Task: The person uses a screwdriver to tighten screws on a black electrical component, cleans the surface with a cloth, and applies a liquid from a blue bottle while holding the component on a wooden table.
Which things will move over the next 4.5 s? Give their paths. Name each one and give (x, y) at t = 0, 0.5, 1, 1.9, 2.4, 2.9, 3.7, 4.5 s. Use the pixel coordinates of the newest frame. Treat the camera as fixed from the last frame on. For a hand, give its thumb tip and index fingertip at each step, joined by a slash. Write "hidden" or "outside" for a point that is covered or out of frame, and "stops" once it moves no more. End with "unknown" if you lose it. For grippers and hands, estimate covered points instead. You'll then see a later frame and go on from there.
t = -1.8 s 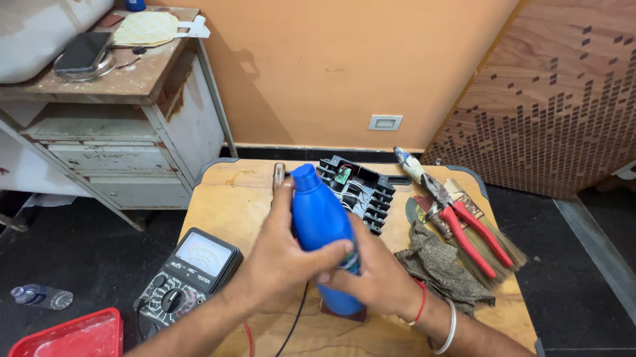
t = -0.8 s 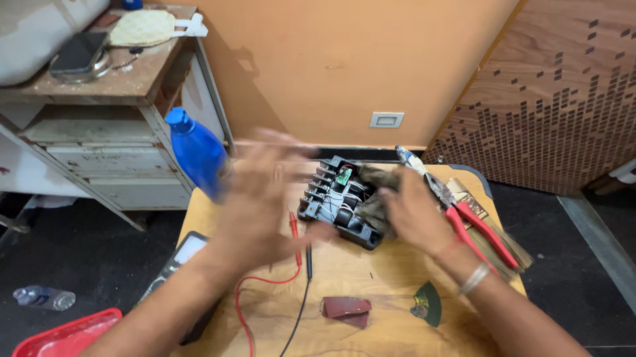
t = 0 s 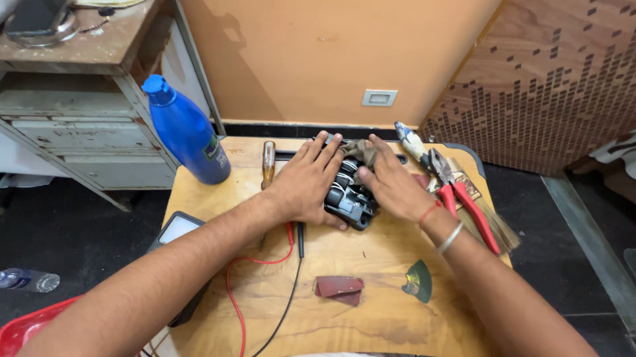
grey-brown cloth rag: (362, 154) (398, 201) (373, 197) (379, 203) (379, 208) (389, 213) (352, 179) (387, 220)
right hand: (363, 175)/(369, 149) (430, 203)/(412, 192) (386, 207)/(380, 198) (392, 194)/(384, 183) (398, 197)/(387, 189) (398, 197)/(390, 189) (370, 188)/(366, 175) (403, 234)/(380, 226)

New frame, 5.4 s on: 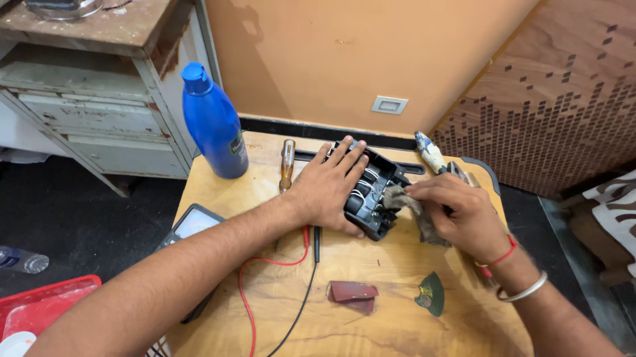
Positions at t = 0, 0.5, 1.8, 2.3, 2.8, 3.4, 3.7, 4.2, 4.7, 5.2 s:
grey-brown cloth rag: (415, 209) (425, 222) (430, 235) (419, 262) (432, 247) (424, 215) (416, 202) (398, 182) (407, 237) (455, 235)
left hand: (358, 233)/(360, 153) (359, 234)/(361, 153) (359, 234)/(361, 154) (359, 232)/(360, 152) (359, 232)/(361, 153) (358, 232)/(360, 153) (361, 233)/(362, 152) (360, 234)/(361, 152) (359, 229)/(362, 145) (353, 237)/(345, 153)
right hand: (427, 206)/(409, 196) (430, 200)/(423, 190) (428, 203)/(418, 193) (420, 232)/(408, 221) (434, 214)/(418, 206) (444, 212)/(422, 201) (416, 170)/(401, 159) (409, 176)/(399, 164) (395, 218)/(388, 199) (451, 206)/(436, 189)

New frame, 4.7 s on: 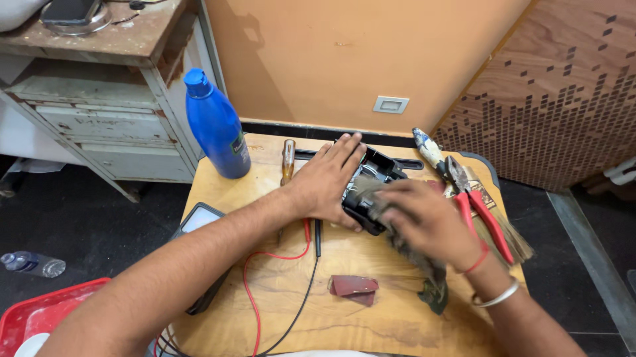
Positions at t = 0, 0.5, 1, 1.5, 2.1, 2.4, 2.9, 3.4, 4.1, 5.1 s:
grey-brown cloth rag: (402, 233) (450, 230) (328, 171) (316, 167) (340, 195) (353, 193) (351, 189) (359, 140) (348, 177) (345, 181)
left hand: (357, 227)/(358, 145) (351, 235)/(341, 153) (361, 288)/(341, 202) (362, 288)/(340, 205) (362, 290)/(341, 204) (357, 294)/(340, 204) (356, 295)/(339, 204) (358, 290)/(341, 200) stops
right hand: (391, 214)/(384, 196) (446, 202)/(430, 185) (336, 188)/(309, 178) (354, 174)/(323, 164) (322, 188)/(317, 180) (295, 179)/(301, 170) (303, 156)/(315, 157) (329, 80)/(341, 89) (309, 165)/(313, 150) (304, 158)/(317, 159)

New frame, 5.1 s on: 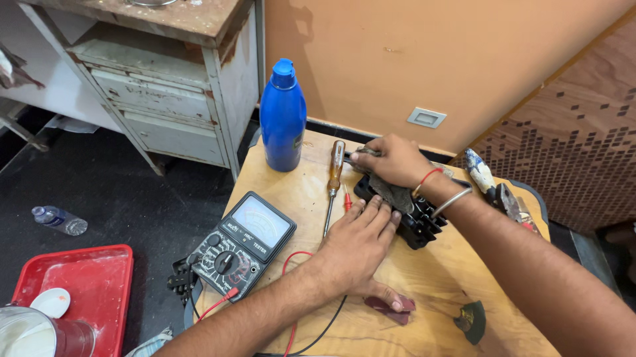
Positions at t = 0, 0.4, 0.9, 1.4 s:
right hand: (355, 161)/(366, 164) (358, 189)/(357, 168) (356, 192)/(369, 170) (360, 152)/(371, 142)

